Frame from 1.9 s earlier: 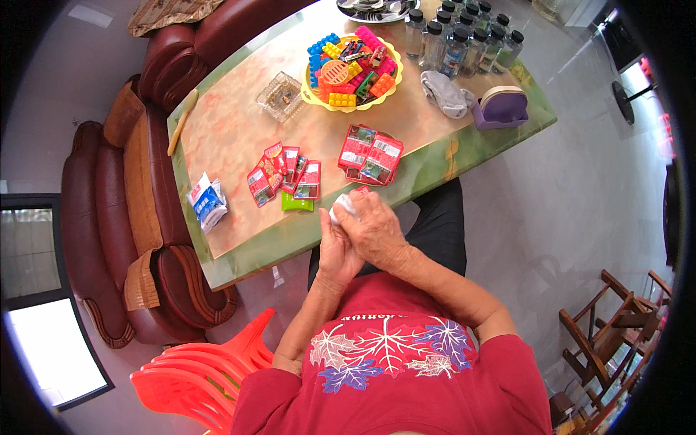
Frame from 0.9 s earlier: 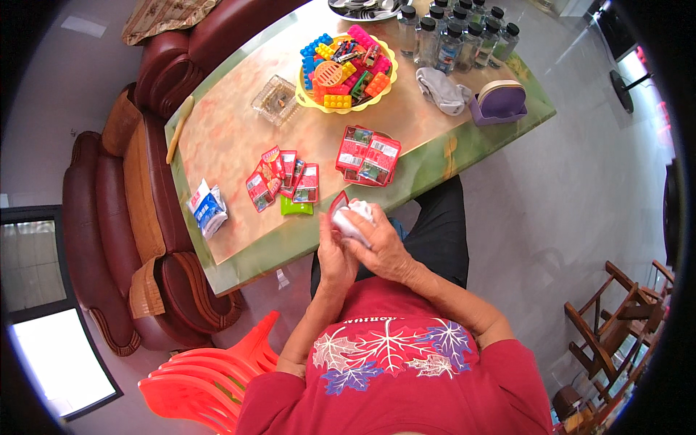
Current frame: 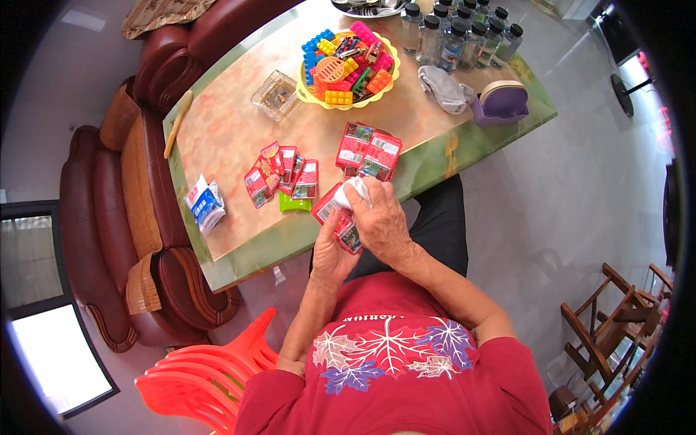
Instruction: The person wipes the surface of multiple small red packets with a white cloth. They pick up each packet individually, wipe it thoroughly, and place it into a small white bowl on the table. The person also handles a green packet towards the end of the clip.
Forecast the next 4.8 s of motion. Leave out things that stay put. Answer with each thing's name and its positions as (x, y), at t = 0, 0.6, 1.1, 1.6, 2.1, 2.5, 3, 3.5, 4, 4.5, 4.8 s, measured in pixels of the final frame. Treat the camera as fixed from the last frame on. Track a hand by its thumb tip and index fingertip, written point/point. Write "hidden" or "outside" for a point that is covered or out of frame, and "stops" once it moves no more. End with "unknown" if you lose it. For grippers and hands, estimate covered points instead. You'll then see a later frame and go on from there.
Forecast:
white cloth: (352, 192) (344, 236) (331, 228) (370, 231) (386, 235) (435, 231) (434, 227) (433, 227) (432, 226) (430, 227) (371, 187)
small red packet: (339, 217) (340, 216) (334, 214) (346, 216) (360, 208) (345, 166) (355, 162) stops
small red packet: (306, 179) (306, 179) (306, 179) (306, 179) (306, 179) (306, 179) (306, 179) (306, 179) (308, 175) (298, 191) (344, 208)
left hand: (322, 207)/(348, 193) (314, 208)/(347, 189) (300, 215)/(345, 194) (340, 211)/(343, 205) (347, 219)/(349, 213) (335, 181)/(332, 178) (358, 179)/(356, 181) (308, 195)/(295, 205) (320, 191)/(307, 180) (290, 197)/(289, 198) (326, 213)/(330, 212)
right hand: (359, 210)/(353, 185) (353, 254)/(341, 233) (340, 243)/(327, 225) (359, 232)/(358, 213) (380, 217)/(376, 211) (437, 217)/(435, 212) (437, 213)/(434, 207) (437, 211)/(434, 207) (436, 210)/(433, 207) (431, 214)/(428, 207) (369, 203)/(364, 173)

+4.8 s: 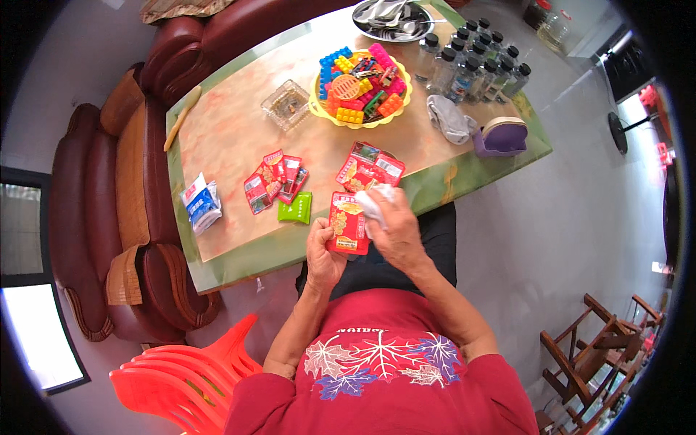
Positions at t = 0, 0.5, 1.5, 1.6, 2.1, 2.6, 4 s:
white cloth: (375, 206) (341, 229) (345, 251) (345, 239) (364, 251) (388, 248) (347, 244)
small red packet: (348, 223) (364, 209) (358, 225) (363, 218) (353, 226) (363, 236) (351, 221)
left hand: (328, 226)/(331, 226) (322, 226)/(350, 214) (319, 225)/(358, 216) (330, 225)/(363, 216) (338, 225)/(354, 206) (363, 241)/(365, 226) (331, 229)/(345, 217)
right hand: (371, 221)/(370, 192) (345, 244)/(339, 221) (351, 268)/(340, 246) (356, 252)/(346, 232) (360, 261)/(360, 239) (375, 232)/(366, 227) (356, 259)/(345, 238)

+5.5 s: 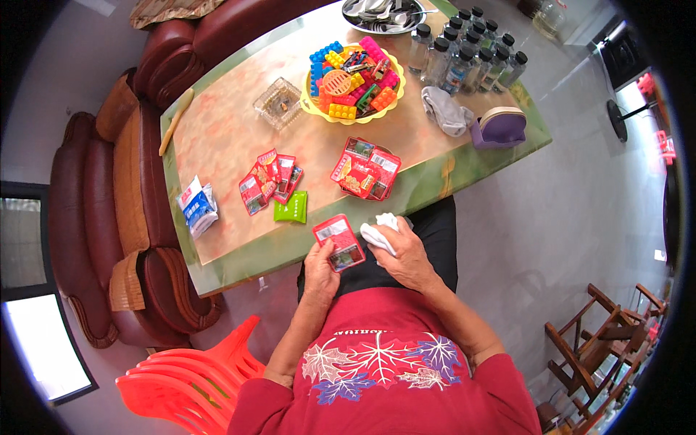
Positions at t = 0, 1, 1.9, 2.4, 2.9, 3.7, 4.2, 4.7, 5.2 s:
white cloth: (380, 233) (431, 245) (432, 242) (389, 217) (347, 242) (380, 249) (354, 212) (360, 213) (374, 253)
small red packet: (338, 243) (358, 161) stops
green packet: (290, 207) (290, 207) (301, 214) (332, 232) (348, 224) (341, 237) (337, 240) (317, 237) (236, 237)
left hand: (332, 239)/(335, 231) (344, 160)/(340, 154) (307, 222)/(282, 219) (333, 230)/(329, 223) (332, 222)/(357, 212) (331, 223)/(338, 217) (327, 220)/(338, 213) (304, 231)/(319, 220) (233, 237)/(235, 227)
right hand: (373, 252)/(369, 231) (424, 245)/(425, 237) (427, 241)/(426, 236) (386, 228)/(384, 210) (357, 254)/(343, 233) (367, 259)/(360, 247) (358, 233)/(350, 203) (351, 216)/(348, 210) (370, 253)/(369, 254)

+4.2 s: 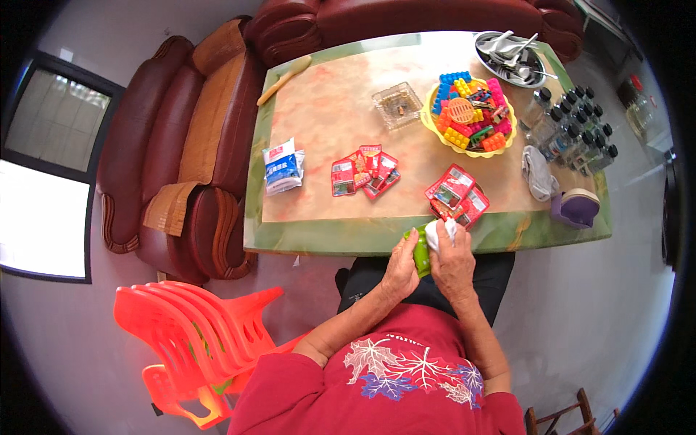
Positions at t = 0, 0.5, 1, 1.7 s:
white cloth: (439, 232) (444, 235) (435, 275) (451, 291)
green packet: (419, 250) (400, 242) (313, 211) (280, 174)
left hand: (411, 229)/(422, 227) (384, 230)/(400, 226) (306, 208)/(311, 200) (267, 179)/(259, 182)
right hand: (434, 251)/(440, 223) (437, 235)/(433, 228) (433, 274)/(430, 274) (446, 290)/(446, 287)

